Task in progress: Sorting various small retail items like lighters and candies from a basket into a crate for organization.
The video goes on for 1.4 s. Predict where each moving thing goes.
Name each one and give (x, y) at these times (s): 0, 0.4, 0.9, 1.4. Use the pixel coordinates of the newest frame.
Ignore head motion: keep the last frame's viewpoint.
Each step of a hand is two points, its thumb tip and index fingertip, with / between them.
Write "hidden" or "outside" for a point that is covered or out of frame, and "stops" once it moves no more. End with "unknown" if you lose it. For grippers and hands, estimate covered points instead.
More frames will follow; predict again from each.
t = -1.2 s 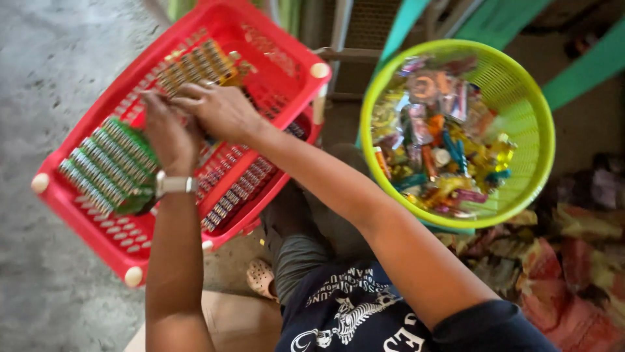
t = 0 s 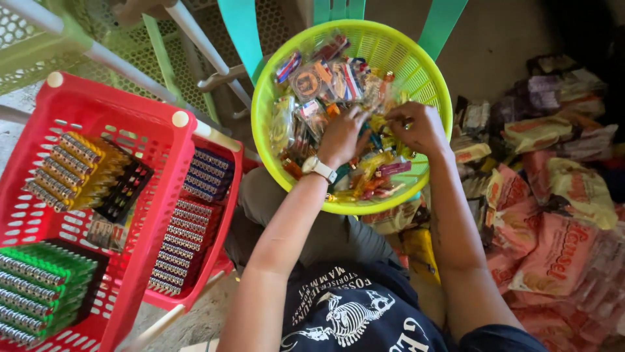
left hand: (369, 128)/(374, 106) (374, 128)/(372, 107) (390, 132)/(378, 96) (380, 118)/(376, 112)
right hand: (392, 119)/(389, 109) (388, 121)/(388, 110) (401, 98)/(401, 94) (397, 106)/(396, 103)

